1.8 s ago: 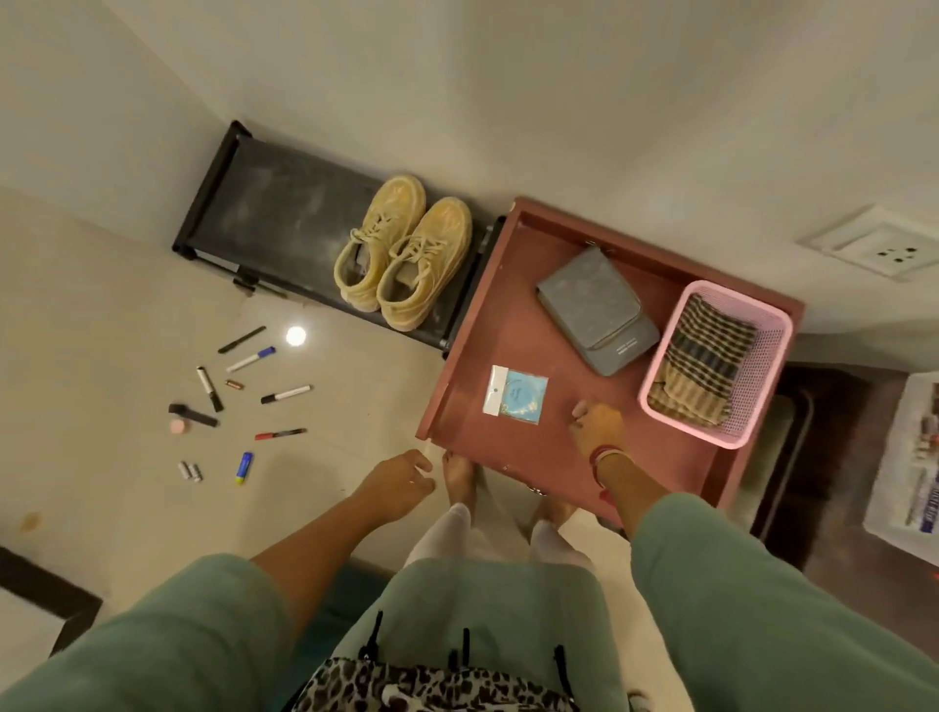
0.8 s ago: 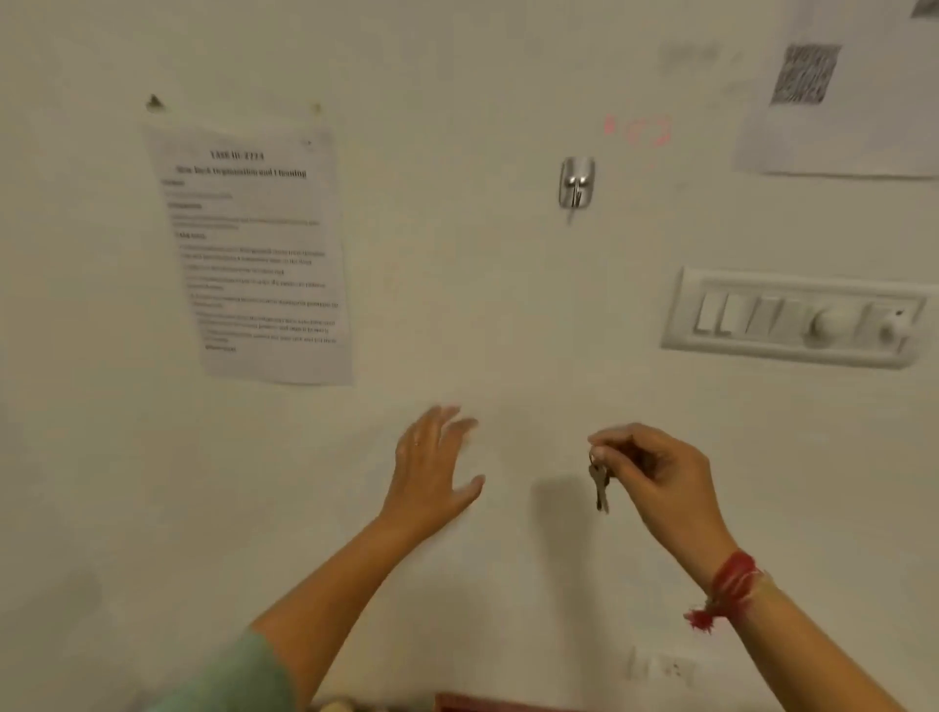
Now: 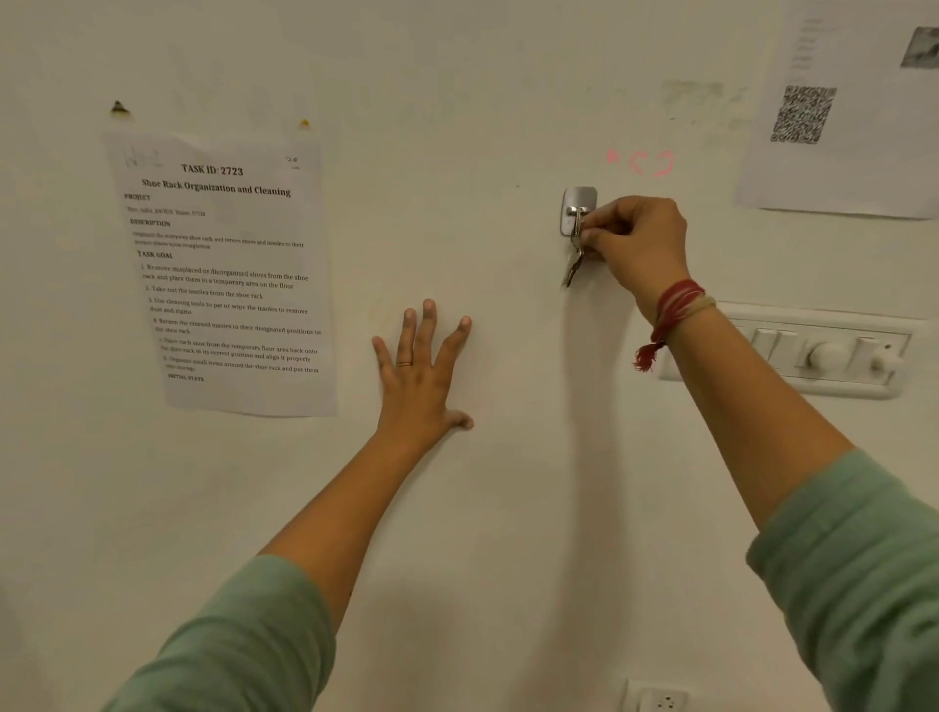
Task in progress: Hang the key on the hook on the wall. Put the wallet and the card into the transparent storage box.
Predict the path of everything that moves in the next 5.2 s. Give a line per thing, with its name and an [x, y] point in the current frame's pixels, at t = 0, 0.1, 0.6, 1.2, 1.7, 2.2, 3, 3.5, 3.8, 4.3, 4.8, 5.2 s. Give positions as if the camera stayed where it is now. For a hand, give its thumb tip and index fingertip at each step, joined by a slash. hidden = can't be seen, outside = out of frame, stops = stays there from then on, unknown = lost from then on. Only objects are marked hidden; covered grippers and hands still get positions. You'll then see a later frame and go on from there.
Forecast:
left hand: [475, 429]/[459, 317] [475, 429]/[457, 316] [473, 438]/[454, 354] outside outside outside outside outside outside outside outside outside
right hand: [584, 237]/[581, 224] [582, 244]/[586, 235] [605, 534]/[607, 538] outside outside outside outside outside outside outside outside outside

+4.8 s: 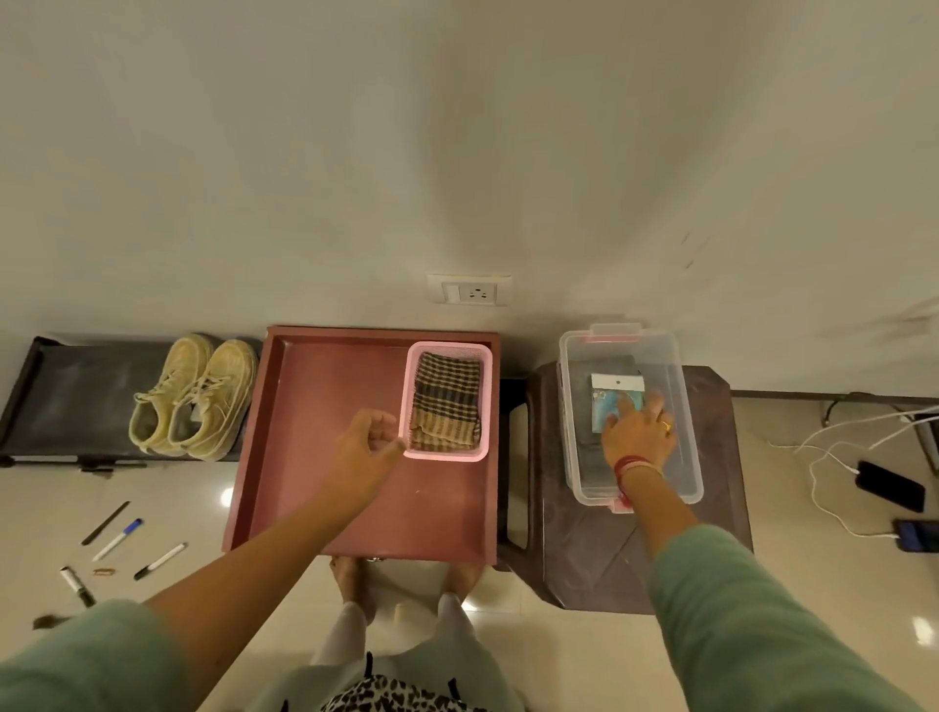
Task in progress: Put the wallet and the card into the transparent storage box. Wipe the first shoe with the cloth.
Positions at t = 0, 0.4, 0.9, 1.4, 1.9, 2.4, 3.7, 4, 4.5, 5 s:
checkered cloth: [446, 401] [446, 401] [448, 390] [437, 399] [355, 465] [363, 493] [375, 523] [266, 580] [231, 605] [230, 604]
yellow sneaker: [214, 399] [214, 399] [214, 399] [214, 399] [214, 399] [214, 399] [256, 549] [245, 557] [234, 547] [238, 554]
left hand: [403, 438]/[394, 422] [377, 480]/[361, 450] [319, 486]/[307, 459] [317, 515]/[305, 470] [181, 494]/[185, 453] [206, 463]/[188, 426] [243, 618]/[221, 565] [229, 626]/[205, 582] [231, 617]/[188, 553] [241, 628]/[207, 563]
right hand: [619, 418]/[625, 399] [592, 374]/[597, 378] [425, 395]/[434, 369] [436, 372]/[442, 365] [340, 492]/[326, 462] [325, 510]/[320, 481] [382, 530]/[382, 516] [284, 576]/[261, 583] [217, 595]/[199, 591] [232, 621]/[200, 613]

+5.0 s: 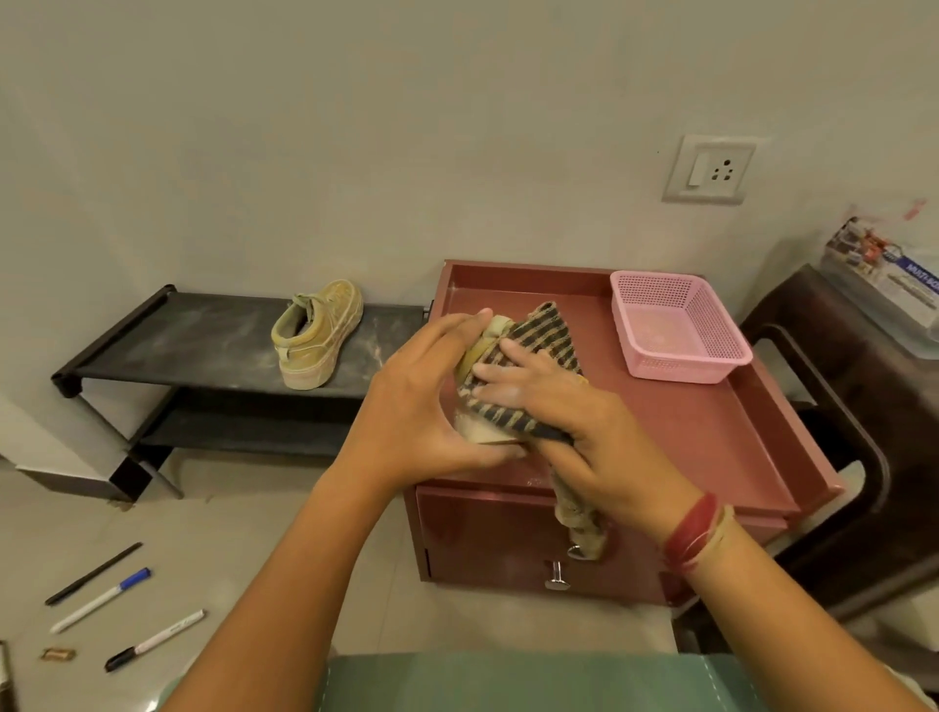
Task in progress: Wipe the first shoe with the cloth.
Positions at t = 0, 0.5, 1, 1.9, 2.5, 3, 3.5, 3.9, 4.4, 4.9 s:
checkered cloth: [528, 374] [544, 370] [542, 365] [501, 368] [466, 372] [475, 382] [482, 372] [452, 380] [493, 404] [502, 402]
yellow sneaker: [481, 379] [494, 383] [495, 384] [445, 375] [416, 397] [428, 404] [440, 398] stops
left hand: [526, 443]/[491, 312] [531, 447]/[481, 304] [525, 451]/[469, 303] [466, 433]/[443, 319] [436, 458]/[410, 330] [427, 469]/[420, 343] [413, 460]/[419, 344] [409, 458]/[404, 336] [421, 452]/[402, 340] [419, 454]/[407, 341]
right hand: [519, 419]/[475, 384] [539, 384]/[504, 348] [520, 344]/[503, 301] [499, 391]/[479, 355] [446, 400]/[418, 361] [461, 386]/[443, 344] [473, 373]/[455, 337] [435, 413]/[408, 377] [483, 399]/[461, 372] [488, 419]/[461, 391]

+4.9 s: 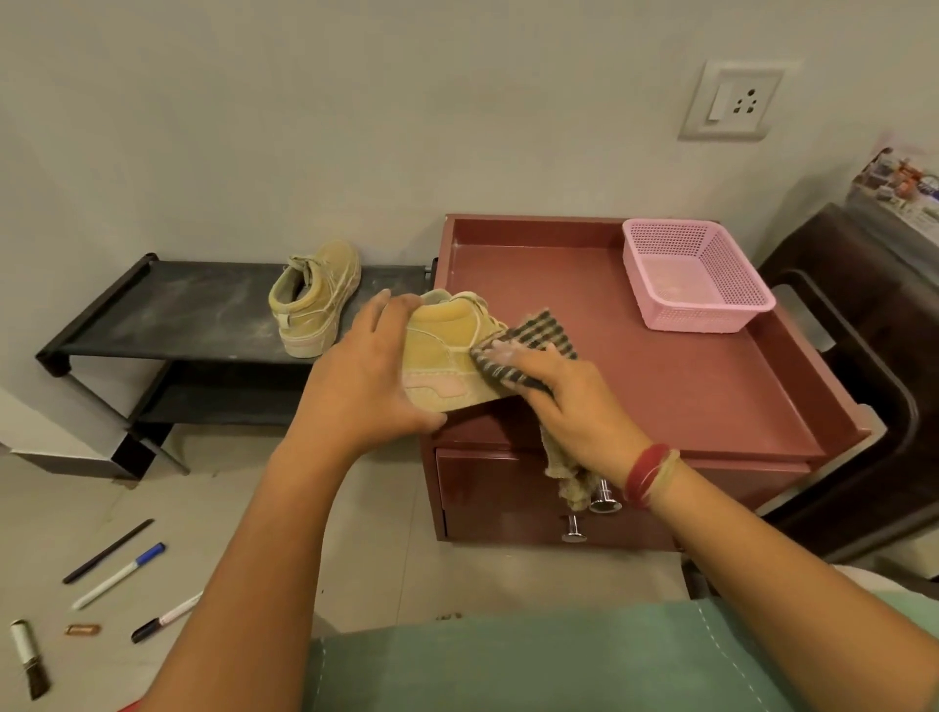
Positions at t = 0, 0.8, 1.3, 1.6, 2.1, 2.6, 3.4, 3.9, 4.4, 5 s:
checkered cloth: [528, 360] [538, 385] [577, 399] [538, 384] [531, 389] [506, 371] [563, 406] [601, 427] [586, 433] [586, 420]
yellow sneaker: [455, 355] [462, 358] [479, 364] [464, 361] [468, 365] [459, 363] [469, 364] [485, 365] stops
left hand: [444, 418]/[424, 299] [444, 422]/[426, 301] [446, 433]/[446, 319] [445, 434]/[443, 320] [453, 433]/[450, 324] [449, 423]/[447, 324] [415, 402]/[435, 304] [454, 423]/[452, 326] [449, 328]/[396, 254] [452, 336]/[426, 338]
right hand: [513, 378]/[484, 350] [525, 361]/[500, 339] [578, 330]/[567, 318] [488, 360]/[492, 321] [517, 351]/[506, 318] [484, 399]/[466, 342] [552, 411]/[519, 365] [579, 388]/[563, 357] [574, 404]/[554, 365] [581, 382]/[555, 344]

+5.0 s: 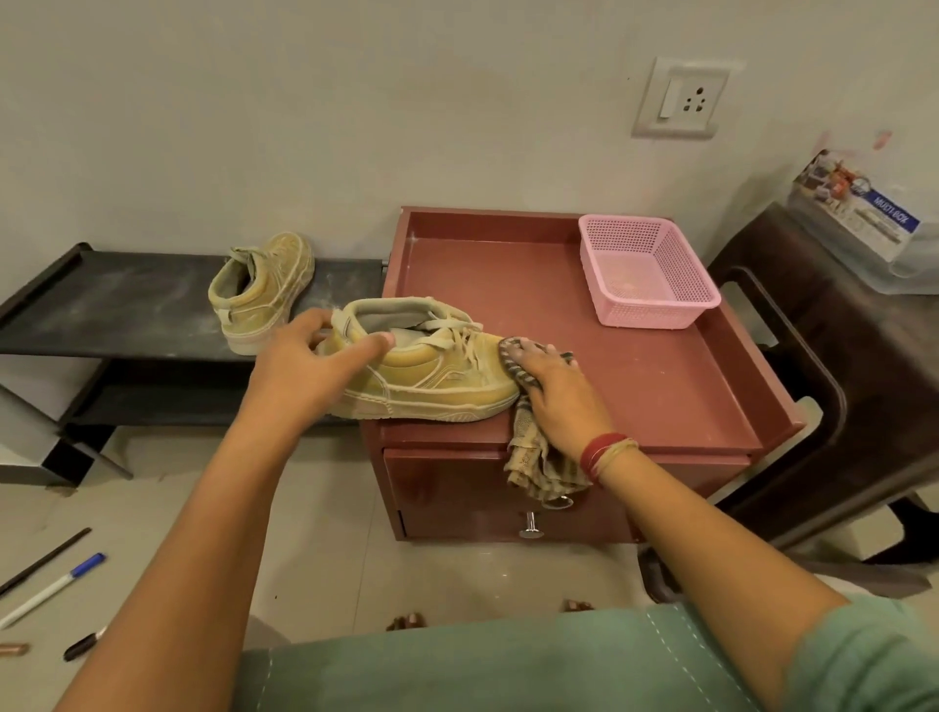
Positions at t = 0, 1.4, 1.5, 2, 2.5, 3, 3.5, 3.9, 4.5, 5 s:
checkered cloth: [536, 415] [525, 415] [529, 417] [532, 418] [523, 406] [520, 396] [541, 293] [487, 302] [452, 320] [448, 326]
yellow sneaker: [423, 363] [411, 363] [414, 363] [408, 363] [418, 356] [421, 340] [445, 305] [443, 288] [412, 278] [410, 287]
left hand: [389, 332]/[365, 334] [379, 323]/[356, 314] [377, 326]/[354, 314] [378, 326]/[329, 318] [397, 364]/[364, 304] [420, 356]/[376, 282] [475, 343]/[397, 226] [499, 328]/[432, 235] [467, 344]/[411, 260] [461, 351]/[407, 263]
right hand: [531, 378]/[505, 339] [489, 390]/[474, 348] [496, 385]/[491, 342] [491, 391]/[476, 354] [499, 340]/[494, 314] [503, 343]/[503, 323] [533, 239]/[506, 211] [471, 317]/[448, 285] [444, 335]/[420, 305] [432, 317]/[404, 302]

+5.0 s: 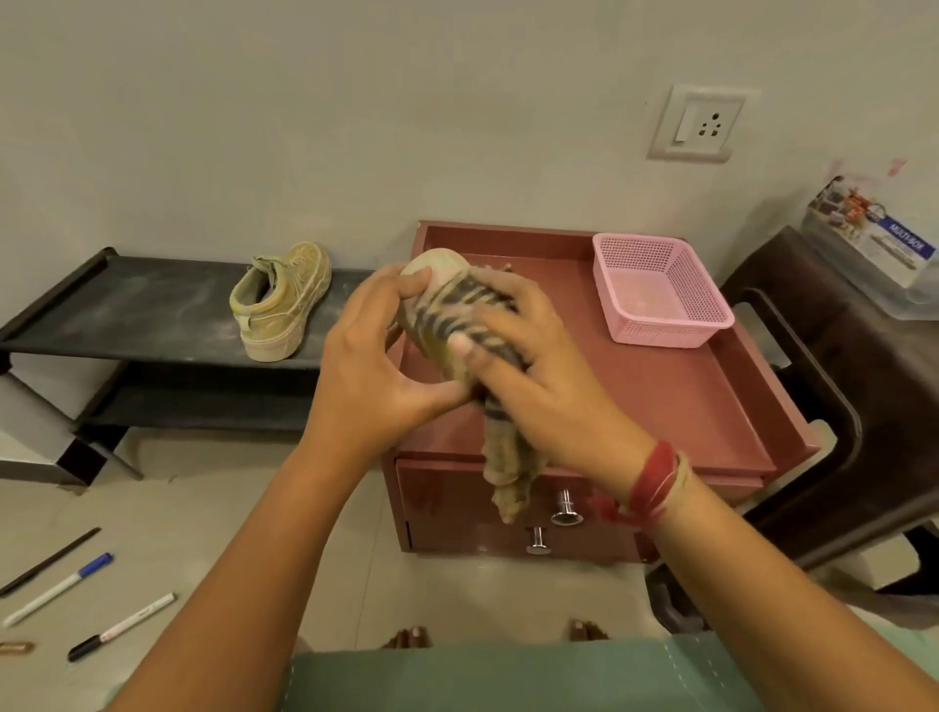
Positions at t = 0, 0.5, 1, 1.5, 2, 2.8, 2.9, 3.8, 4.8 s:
checkered cloth: [472, 341] [524, 386] [511, 420] [507, 416] [551, 411] [514, 396] [508, 379] [489, 378] [512, 389]
yellow sneaker: [436, 301] [450, 331] [429, 349] [420, 357] [445, 370] [446, 366] [447, 364] [439, 366] [438, 367]
left hand: [484, 364]/[433, 278] [479, 377]/[413, 284] [464, 373]/[378, 305] [453, 375]/[366, 311] [443, 410]/[405, 298] [458, 392]/[395, 297] [465, 390]/[394, 297] [473, 397]/[405, 310] [447, 377]/[390, 312]
right hand: [458, 331]/[431, 315] [511, 314]/[480, 310] [496, 354]/[480, 323] [485, 360]/[468, 324] [547, 337]/[527, 327] [497, 364]/[497, 326] [482, 366]/[475, 327] [470, 364]/[452, 335] [490, 365]/[487, 327]

